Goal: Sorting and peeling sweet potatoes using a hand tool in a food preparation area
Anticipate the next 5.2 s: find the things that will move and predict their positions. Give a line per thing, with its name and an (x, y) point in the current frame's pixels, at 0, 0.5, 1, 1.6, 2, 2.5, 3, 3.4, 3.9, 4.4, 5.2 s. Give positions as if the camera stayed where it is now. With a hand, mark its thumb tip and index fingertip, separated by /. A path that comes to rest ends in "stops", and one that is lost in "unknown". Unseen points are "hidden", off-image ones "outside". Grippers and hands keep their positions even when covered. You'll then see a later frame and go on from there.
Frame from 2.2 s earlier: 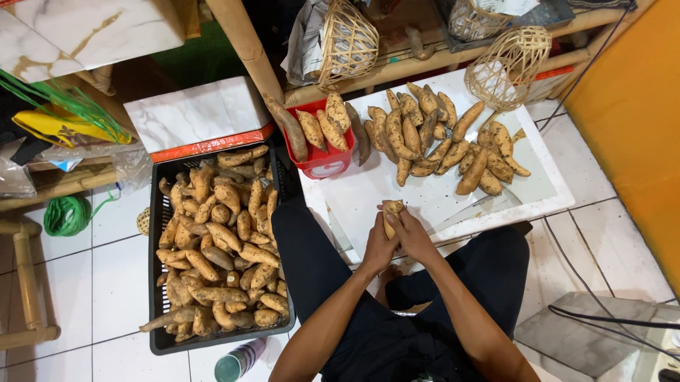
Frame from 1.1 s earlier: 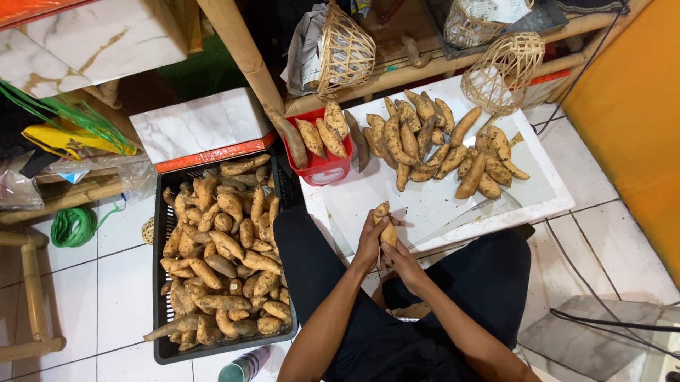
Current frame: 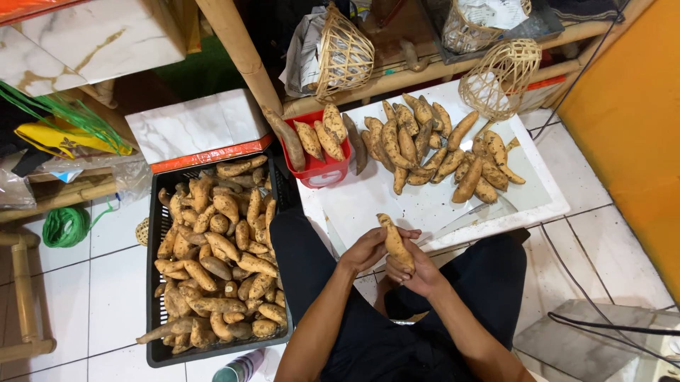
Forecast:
left hand: (388, 229)/(410, 236) (397, 239)/(410, 240) (393, 219)/(405, 216) (399, 225)/(411, 237) (393, 219)/(402, 225) (403, 232)/(407, 234) (407, 239)/(404, 248) (400, 227)/(398, 229) (403, 227)/(406, 233) (403, 229)/(403, 230) (397, 224)/(396, 217)
right hand: (407, 234)/(390, 252) (391, 250)/(389, 277) (415, 227)/(398, 226) (411, 239)/(389, 259) (401, 243)/(389, 252) (412, 237)/(388, 250) (401, 258)/(390, 267) (411, 237)/(391, 257) (407, 244)/(392, 259) (413, 236)/(393, 241) (404, 237)/(386, 243)

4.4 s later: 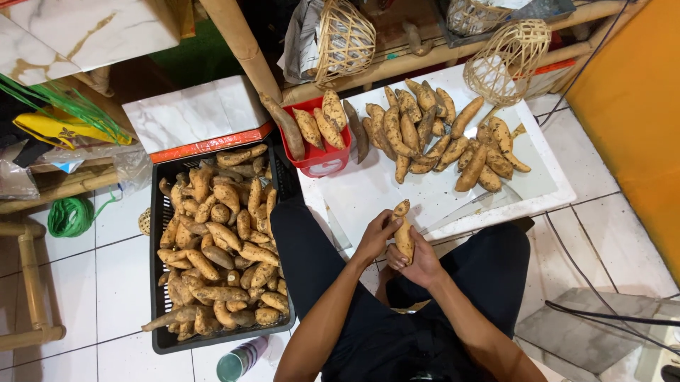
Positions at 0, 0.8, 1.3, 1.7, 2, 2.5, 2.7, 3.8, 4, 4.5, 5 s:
curved tan sweet potato: (403, 231) (394, 227) (401, 226) (405, 226) (408, 225) (399, 235) (394, 234) (384, 227) (386, 224) (392, 208) (375, 219)
left hand: (403, 218)/(403, 219) (396, 214)/(396, 207) (407, 220)/(406, 217) (416, 227)/(409, 219) (409, 220)/(409, 210) (412, 234)/(419, 231) (410, 233)/(409, 235) (389, 211)/(395, 219) (408, 227)/(403, 220) (406, 220)/(403, 212) (367, 203)/(382, 212)
right hand: (413, 225)/(392, 231) (404, 227)/(385, 232) (411, 219)/(395, 228) (420, 219)/(396, 231) (423, 216)/(396, 233) (414, 233)/(398, 258) (397, 241)/(391, 257) (398, 234)/(392, 255) (404, 231)/(401, 255) (405, 225)/(405, 246) (384, 242)/(391, 266)

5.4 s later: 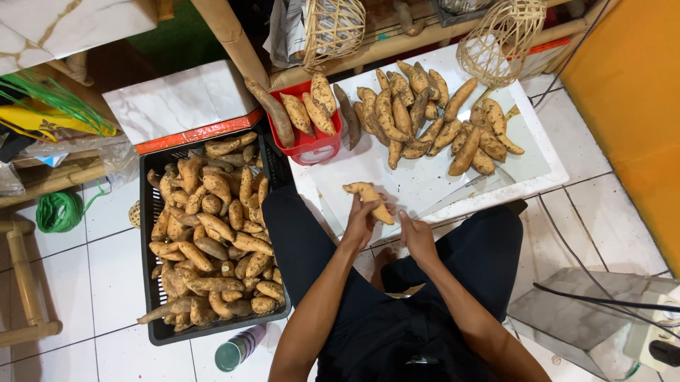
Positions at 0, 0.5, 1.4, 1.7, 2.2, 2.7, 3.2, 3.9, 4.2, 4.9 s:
curved tan sweet potato: (371, 201) (393, 201) (410, 221) (390, 216) (394, 215) (364, 198) (373, 202) (392, 197) (401, 201) (407, 218)
left hand: (378, 200)/(370, 184) (388, 199)/(394, 208) (400, 208)/(401, 188) (387, 200)/(388, 194) (404, 214)/(403, 202) (363, 190)/(363, 185) (371, 193)/(379, 194) (399, 217)/(391, 179) (406, 223)/(398, 187) (381, 197)/(382, 183)
right hand: (403, 212)/(401, 240) (392, 194)/(387, 197) (412, 189)/(397, 208) (388, 203)/(382, 210) (409, 200)/(383, 212) (399, 210)/(408, 234) (395, 212)/(399, 203) (385, 198)/(387, 199) (417, 182)/(403, 187) (401, 198)/(395, 202)

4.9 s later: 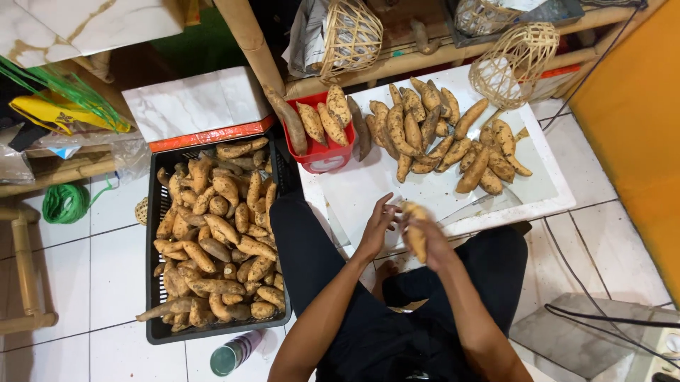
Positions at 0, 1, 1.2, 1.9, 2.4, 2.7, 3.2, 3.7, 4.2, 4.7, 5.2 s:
curved tan sweet potato: (415, 231) (397, 229) (396, 229) (388, 216) (384, 223) (384, 226) (384, 233) (398, 223) (401, 217) (392, 221) (393, 214)
left hand: (391, 208)/(391, 194) (379, 204)/(383, 208) (381, 204)/(382, 206) (397, 215)/(401, 215) (385, 204)/(385, 204) (391, 208)/(389, 213) (388, 217)/(385, 228) (412, 222)/(411, 220) (414, 231)/(413, 222) (396, 213)/(398, 212) (409, 229)/(401, 215)
right hand: (411, 211)/(404, 214) (390, 229)/(390, 236) (399, 220)/(400, 254) (404, 221)/(388, 242) (397, 229)/(397, 258) (380, 238)/(377, 246) (397, 236)/(386, 257) (402, 230)/(395, 249) (413, 221)/(399, 237) (404, 224)/(403, 253) (415, 221)/(411, 245)

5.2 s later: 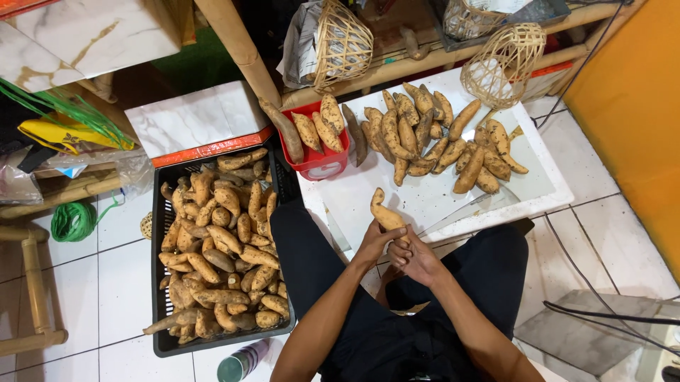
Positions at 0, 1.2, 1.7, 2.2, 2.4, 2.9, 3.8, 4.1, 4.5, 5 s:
curved tan sweet potato: (388, 218) (380, 215) (401, 225) (405, 218) (399, 217) (398, 213) (383, 226) (391, 220) (387, 216) (386, 214)
left hand: (405, 231)/(397, 218) (395, 218)/(384, 208) (409, 219)/(407, 211) (407, 231)/(410, 210) (406, 229)/(403, 205) (408, 229)/(398, 202) (390, 216)/(394, 217) (401, 219)/(401, 212) (385, 211)/(396, 204) (403, 225)/(397, 205)
right hand: (410, 223)/(407, 247) (397, 229)/(393, 244) (408, 222)/(394, 235) (419, 215)/(394, 225) (407, 212)/(389, 223) (408, 208)/(395, 216) (395, 227)/(379, 245) (402, 224)/(387, 242) (393, 225)/(392, 246) (405, 222)/(399, 245)

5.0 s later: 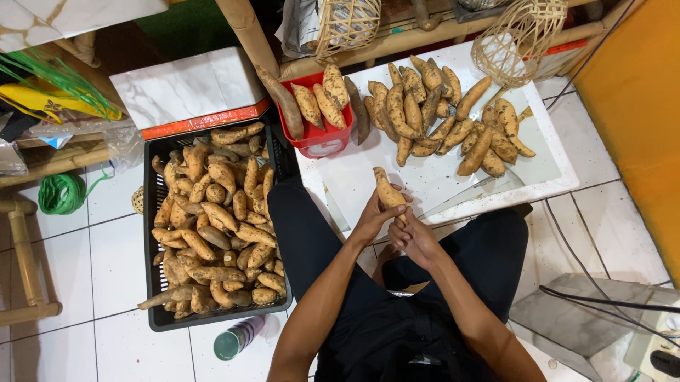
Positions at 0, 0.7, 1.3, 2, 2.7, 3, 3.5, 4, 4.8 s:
curved tan sweet potato: (390, 196) (382, 198) (406, 201) (440, 185) (398, 207) (382, 198) (405, 211) (409, 211) (413, 214)
left hand: (408, 208)/(402, 187) (379, 188)/(388, 186) (413, 205)/(410, 197) (414, 216)/(409, 232) (404, 199)/(416, 196) (392, 191)/(391, 181) (417, 216)/(411, 203) (410, 221)/(407, 204) (415, 230)/(403, 218)
right hand: (410, 205)/(402, 228) (394, 213)/(404, 236) (407, 189)/(402, 184) (435, 180)/(436, 171) (408, 197)/(403, 231) (403, 207)/(406, 231) (429, 197)/(410, 190) (407, 210)/(412, 199) (415, 213)/(413, 203)

